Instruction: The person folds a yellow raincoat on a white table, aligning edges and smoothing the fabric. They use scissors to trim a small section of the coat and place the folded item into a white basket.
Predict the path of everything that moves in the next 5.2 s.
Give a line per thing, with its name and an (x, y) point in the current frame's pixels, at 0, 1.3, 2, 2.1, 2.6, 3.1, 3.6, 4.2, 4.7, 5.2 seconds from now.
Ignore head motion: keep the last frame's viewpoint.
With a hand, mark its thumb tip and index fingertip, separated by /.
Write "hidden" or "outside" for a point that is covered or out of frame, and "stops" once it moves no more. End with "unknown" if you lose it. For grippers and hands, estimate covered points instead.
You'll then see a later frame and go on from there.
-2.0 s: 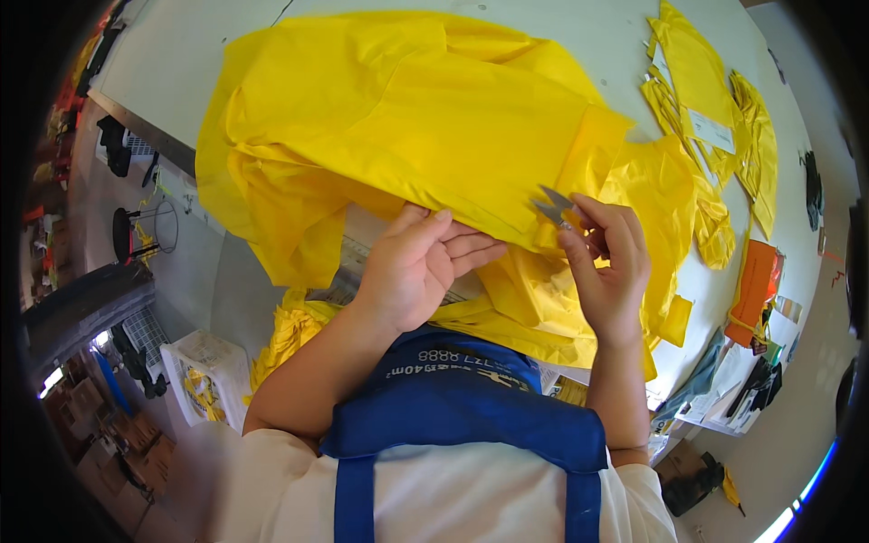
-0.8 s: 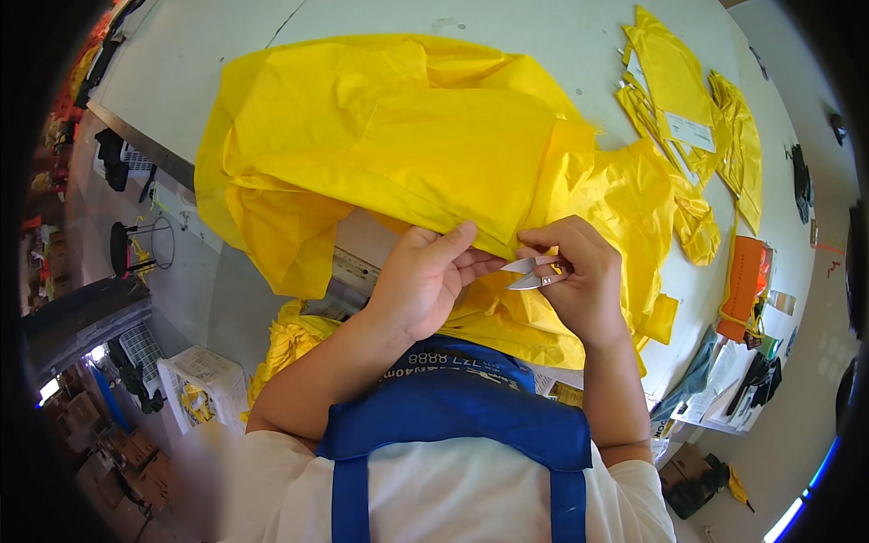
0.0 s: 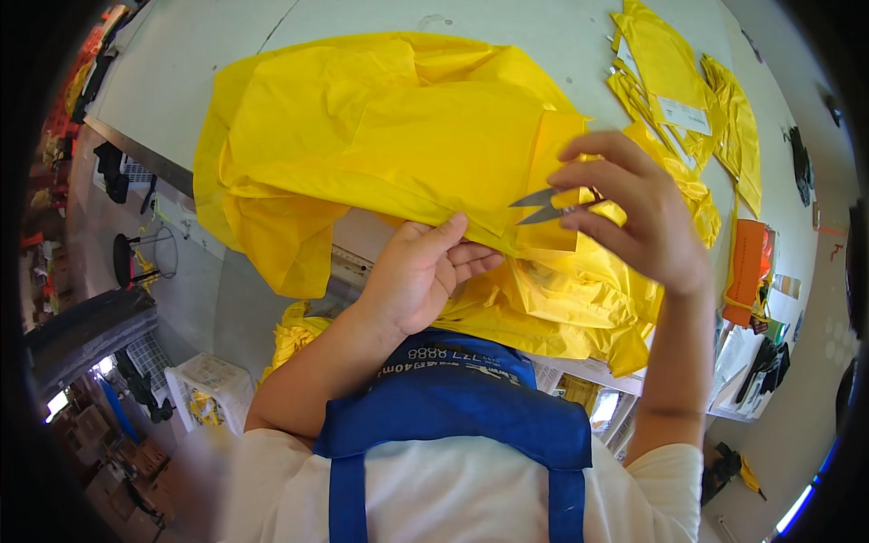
yellow raincoat: (428, 163) (430, 158) (433, 169) (430, 168) (442, 176) (449, 157) (446, 160) (445, 172) stops
metal thread snips: (554, 204) hidden (620, 172) (613, 190) (642, 196) (633, 212) (543, 309) (527, 276) (509, 251) (517, 272)
left hand: (454, 211)/(483, 204) (449, 219)/(472, 206) (445, 267)/(453, 254) (451, 324)/(457, 318) (421, 255)/(466, 221) (407, 198)/(394, 179) (377, 203)/(387, 186) (435, 254)/(438, 198) (437, 261)/(443, 205) (442, 277)/(452, 223)
right hand: (568, 214)/(568, 178) (617, 156)/(611, 139) (577, 180)/(579, 159) (572, 195)/(576, 173) (606, 192)/(607, 176) (612, 209)/(607, 200) (546, 312)/(540, 299) (524, 289)/(529, 264) (507, 269)/(519, 247) (482, 275)/(485, 241)

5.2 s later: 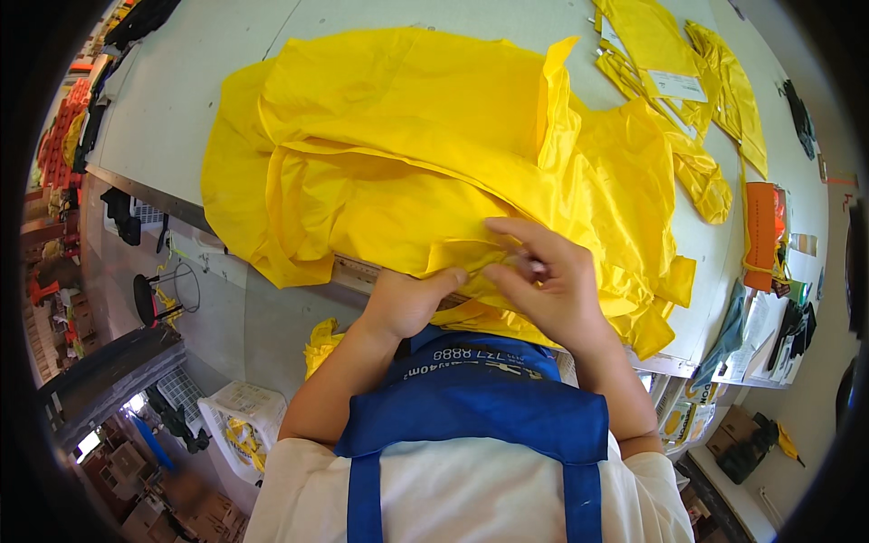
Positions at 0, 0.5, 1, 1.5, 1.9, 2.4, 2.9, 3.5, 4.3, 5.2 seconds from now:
yellow raincoat: (448, 176) (443, 177) (445, 179) (446, 182) (447, 182) (447, 182) (447, 181) (448, 180) (449, 180) (464, 184)
metal thread snips: (531, 266) (553, 316) (518, 276) (542, 244) (537, 243) (530, 244) (525, 245) (519, 249) (526, 240) hidden
left hand: (459, 280)/(462, 226) (420, 239)/(434, 207) (470, 295)/(464, 239) (464, 296)/(454, 233) (462, 290)/(463, 239) unknown
right hand: (497, 273)/(496, 239) (534, 294)/(526, 293) (518, 269)/(513, 252) (542, 261)/(549, 233) (538, 262)/(543, 227) (531, 262)/(535, 228) (528, 264)/(531, 231) (527, 267)/(530, 237) (529, 257)/(540, 222) (607, 151)/(597, 132)

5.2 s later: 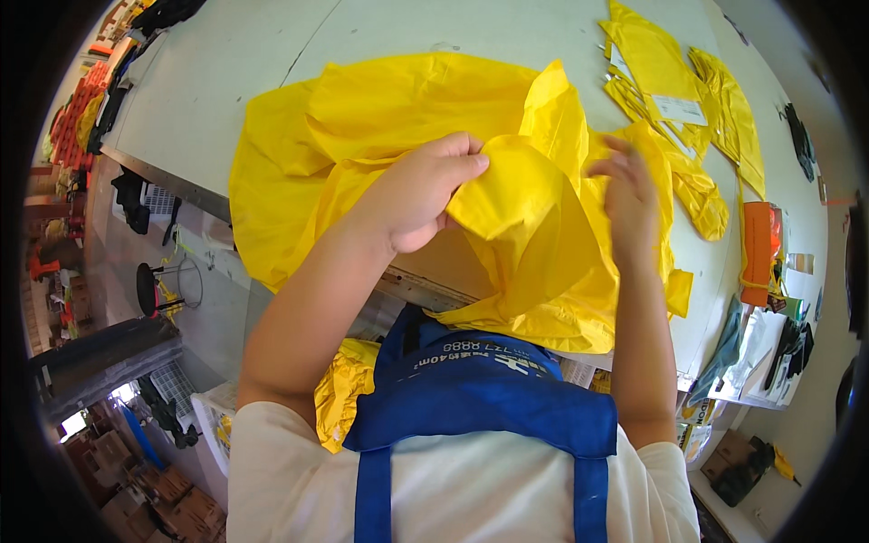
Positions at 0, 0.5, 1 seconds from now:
yellow raincoat: (482, 190) (454, 184) (452, 174)
left hand: (483, 155)/(496, 165) (327, 276)/(291, 261) (174, 105)/(178, 101)
right hand: (610, 161)/(602, 145) (605, 359)/(599, 355) (776, 291)/(773, 274)

